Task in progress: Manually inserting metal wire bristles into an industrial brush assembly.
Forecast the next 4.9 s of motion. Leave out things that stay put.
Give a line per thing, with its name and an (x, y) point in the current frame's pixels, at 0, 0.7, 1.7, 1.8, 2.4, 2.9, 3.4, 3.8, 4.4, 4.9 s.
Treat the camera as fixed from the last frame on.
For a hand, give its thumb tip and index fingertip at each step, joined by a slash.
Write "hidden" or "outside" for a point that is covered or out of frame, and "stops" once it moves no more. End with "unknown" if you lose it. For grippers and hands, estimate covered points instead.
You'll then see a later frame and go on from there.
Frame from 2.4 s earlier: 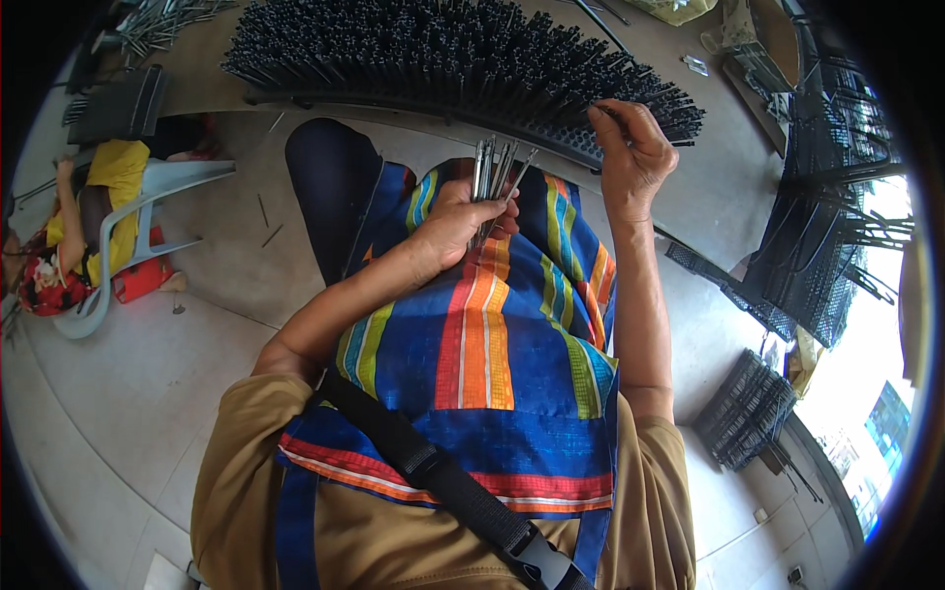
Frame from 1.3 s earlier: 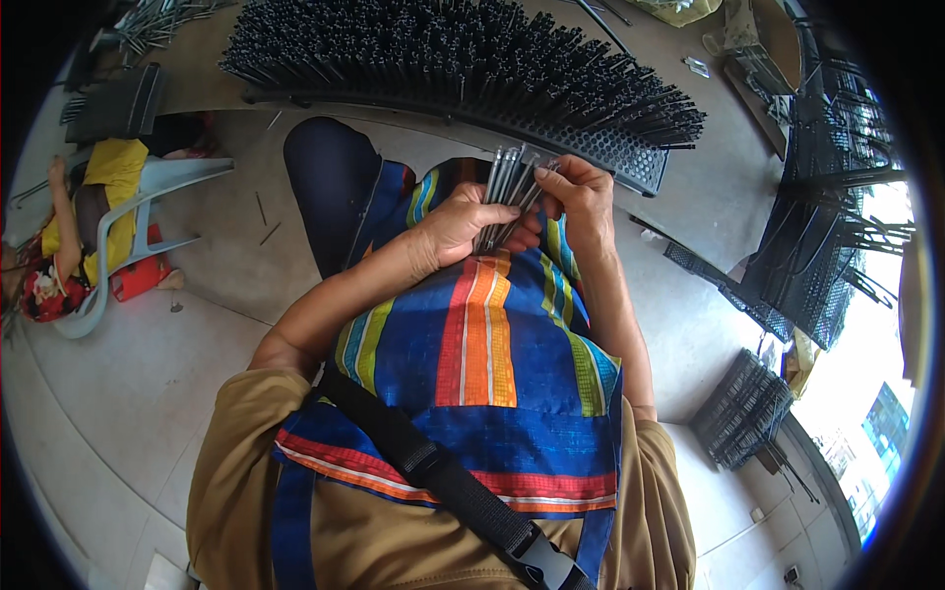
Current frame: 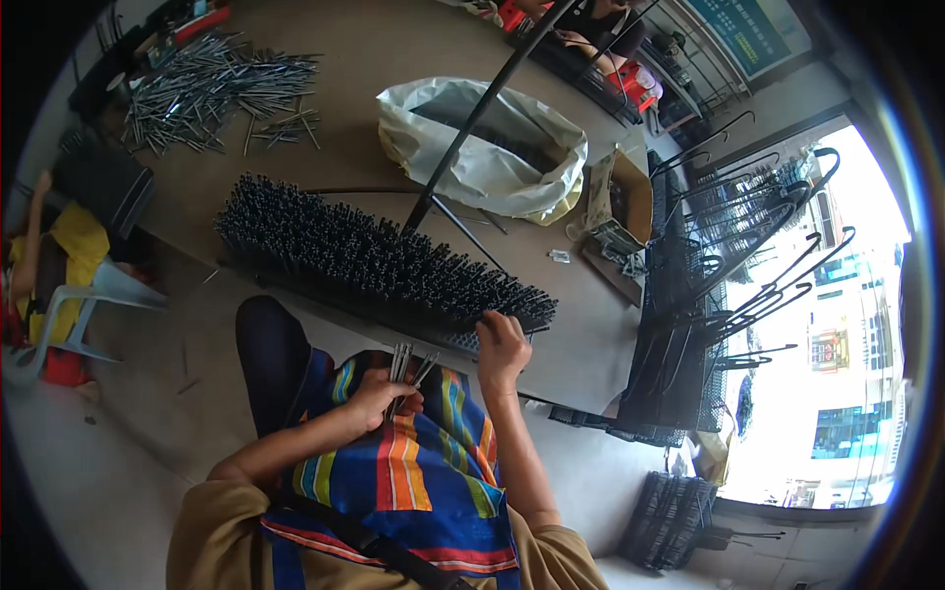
small bundle of metal rods: (402, 373) (404, 366) (415, 381) (415, 382) (380, 380) (379, 369) (378, 367) (379, 361) (397, 353) (398, 375)
left hand: (412, 390)/(412, 384) (418, 383)/(419, 376) (425, 396)/(433, 393) (425, 399)/(433, 395) (389, 387)/(399, 378) (389, 378)/(395, 368) (386, 377)/(391, 371) (385, 372)/(390, 364) (399, 362)/(406, 357) (407, 386)/(413, 378)
right hand: (483, 326)/(489, 316) (456, 356)/(471, 340) (444, 371)/(441, 368) (442, 371)/(440, 370) (445, 317)/(449, 312) (432, 313)/(436, 308) (414, 297)/(417, 290) (415, 324)/(419, 320) (410, 392)/(399, 381) (416, 358)/(421, 366)

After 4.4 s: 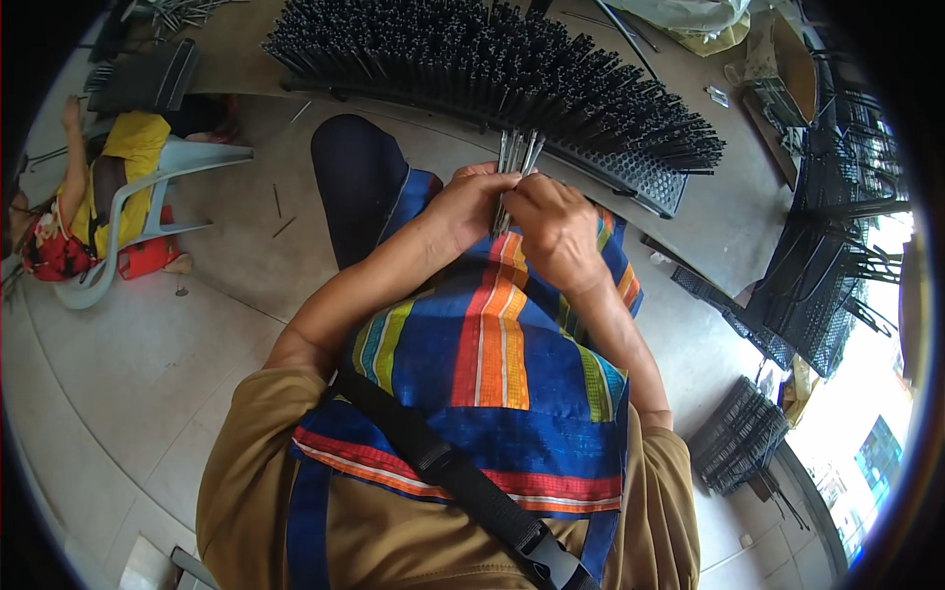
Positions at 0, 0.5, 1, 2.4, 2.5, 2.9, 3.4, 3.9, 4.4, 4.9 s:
small bundle of metal rods: (514, 167) (515, 195) (506, 194) (502, 181) (503, 179) (506, 179) (499, 182) (521, 180) (524, 178) (599, 150)
left hand: (516, 178)/(526, 174) (525, 210)/(534, 201) (518, 204)/(522, 200) (509, 197)/(516, 193) (510, 196)/(517, 192) (510, 196)/(520, 188) (509, 182)/(523, 179) (525, 186)/(538, 186) (525, 187)/(543, 181) (522, 193)/(532, 192)
right hand: (528, 219)/(515, 202) (539, 175)/(544, 187) (532, 181)/(536, 191) (575, 128)/(583, 120) (564, 122)/(573, 114) (553, 109)/(561, 99) (594, 138)/(591, 136) (578, 127)/(587, 117) (579, 133)/(587, 125) (618, 143)/(619, 142)

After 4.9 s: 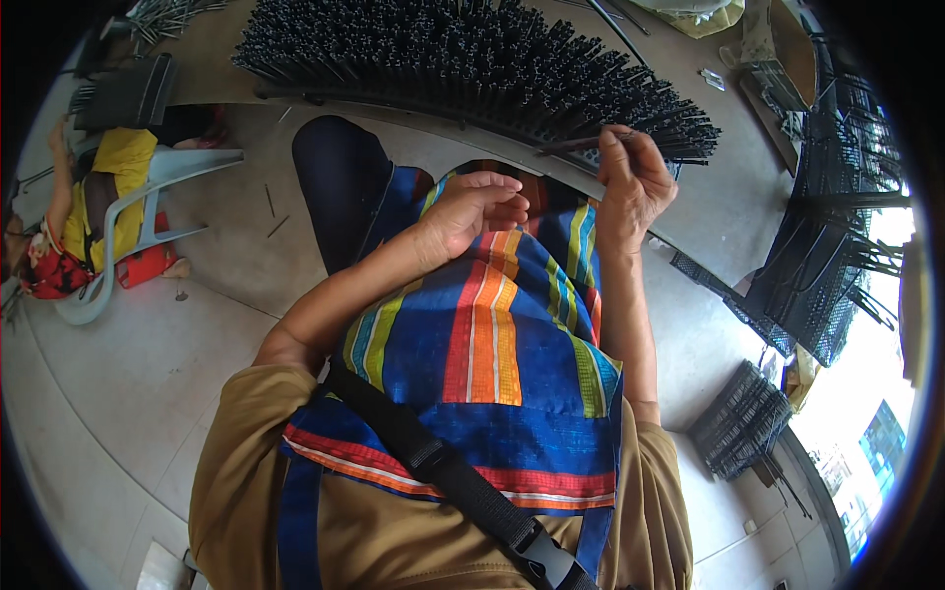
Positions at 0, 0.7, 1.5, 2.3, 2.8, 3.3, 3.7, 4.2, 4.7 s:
left hand: (508, 188)/(519, 187) (508, 187)/(518, 185) (506, 182)/(515, 179) (667, 53)/(681, 25) outside outside outside outside unknown
right hand: (605, 135)/(606, 134) (590, 132)/(597, 124) (569, 123)/(576, 109) (558, 223)/(563, 221) (565, 228)/(569, 227) (568, 230)/(573, 228) (570, 228)/(575, 226) (570, 221)/(576, 219) (607, 236)/(606, 234)

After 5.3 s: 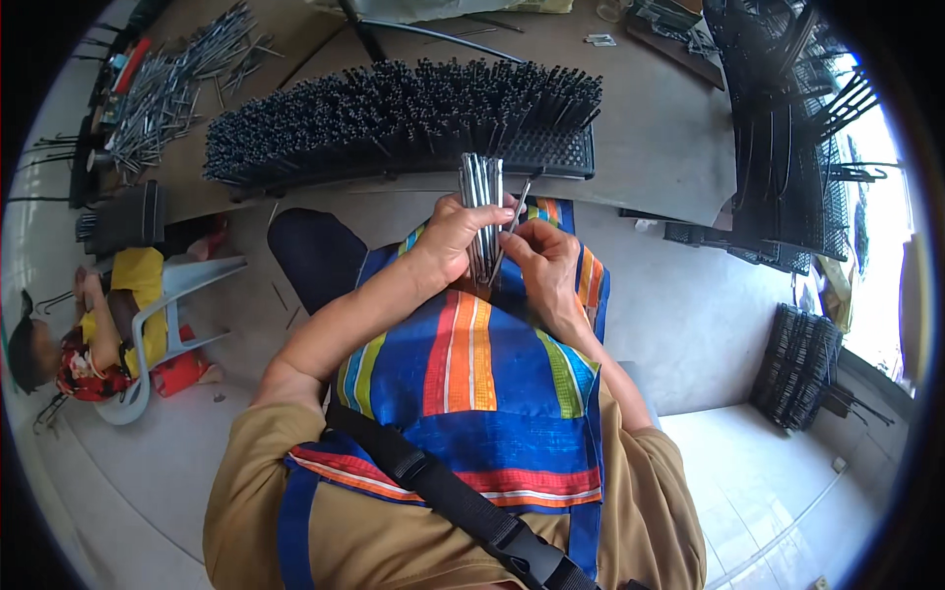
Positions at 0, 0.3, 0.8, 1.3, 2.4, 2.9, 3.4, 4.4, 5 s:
large bundle of metal rods: (483, 206) (484, 213) (509, 252) (492, 214) (495, 216) (495, 220) (496, 220) (473, 214) (474, 213)
left hand: (506, 215)/(510, 201) (505, 212)/(512, 199) (504, 304)/(529, 271) (505, 247)/(512, 233) (513, 245)/(517, 233) (512, 253)/(515, 233) (514, 248)/(517, 228) (496, 240)/(499, 225) (495, 240)/(494, 232)
right hand: (505, 236)/(512, 241) (523, 223)/(538, 223) (510, 221)/(508, 203) (583, 165)/(597, 163) (565, 203)/(575, 192) (533, 203)/(537, 210) (528, 203)/(535, 208) (542, 136)/(545, 131) (514, 120)/(509, 109)

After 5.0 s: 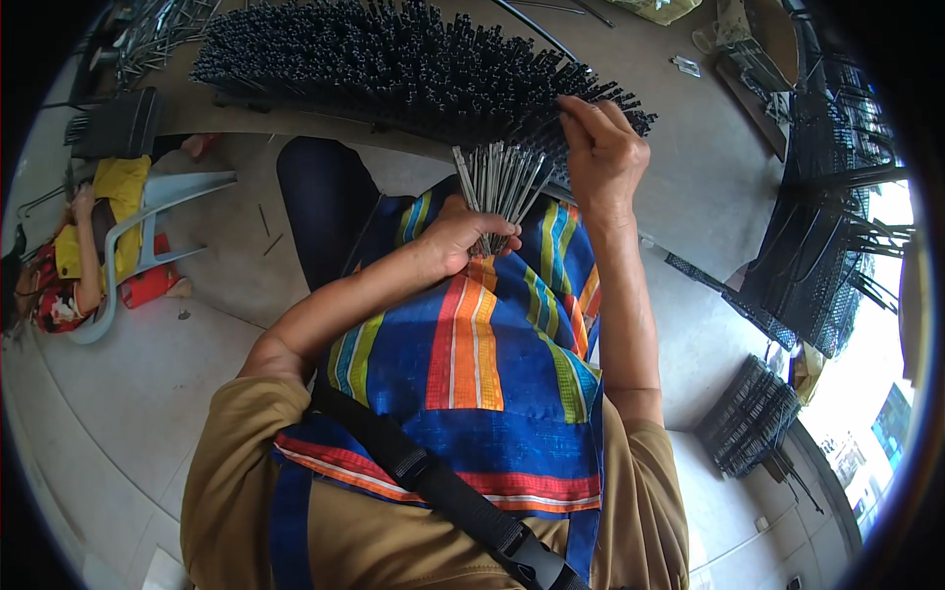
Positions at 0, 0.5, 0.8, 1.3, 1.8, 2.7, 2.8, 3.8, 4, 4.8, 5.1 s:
large bundle of metal rods: (496, 195) (502, 207) (502, 206) (504, 204) (501, 198) (506, 216) (507, 217) (495, 196) stops
left hand: (511, 229)/(512, 219) (517, 248)/(523, 227) (516, 244)/(521, 221) (518, 237)/(523, 221) (517, 232)/(521, 217) (517, 253)/(529, 238) (517, 254)/(529, 238) (518, 232)/(518, 220) (517, 232)/(516, 224) (520, 226)/(521, 216) (519, 220)/(521, 217)
right hand: (576, 116)/(576, 103) (554, 191)/(560, 188) (551, 196)/(550, 199) (552, 195)/(549, 198) (574, 198)/(571, 200) (555, 203)/(556, 212) (556, 203)/(557, 213) (603, 146)/(611, 141) (588, 128)/(598, 120) (570, 189)/(571, 195) (550, 230)/(548, 216)

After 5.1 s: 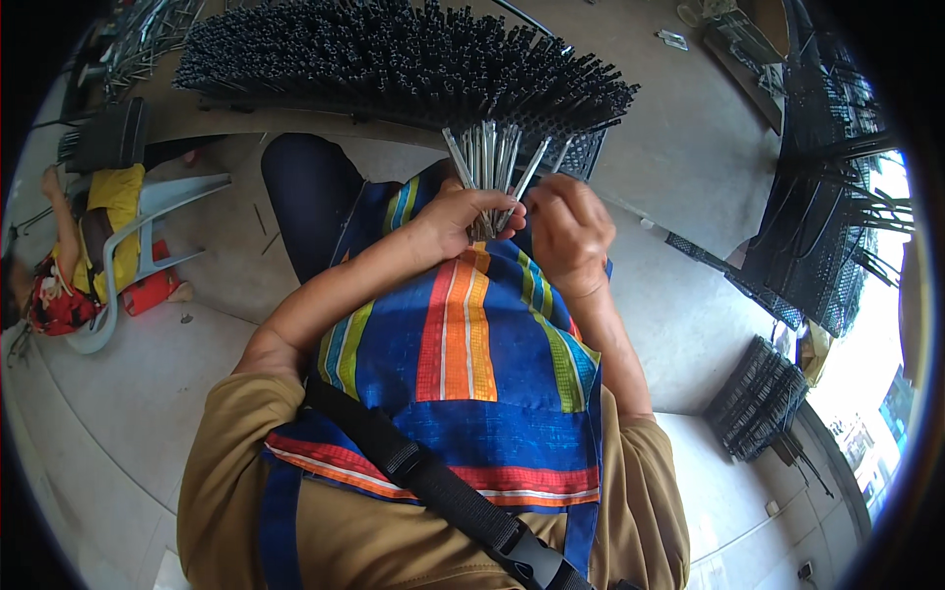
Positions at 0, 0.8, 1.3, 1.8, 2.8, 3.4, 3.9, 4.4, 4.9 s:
left hand: (510, 201)/(512, 198) (510, 208)/(516, 202) (517, 225)/(521, 213) (509, 210)/(509, 201) (510, 211)/(512, 204) (522, 221)/(525, 205) (509, 197)/(511, 191) (513, 202)/(516, 198) (512, 214)/(518, 194)
right hand: (542, 208)/(538, 194) (555, 181)/(557, 181) (555, 176)/(557, 179) (616, 152)/(616, 154) (584, 123)/(595, 104) (543, 173)/(554, 187) (571, 192)/(580, 186) (554, 198)/(557, 190) (554, 177)/(553, 184)

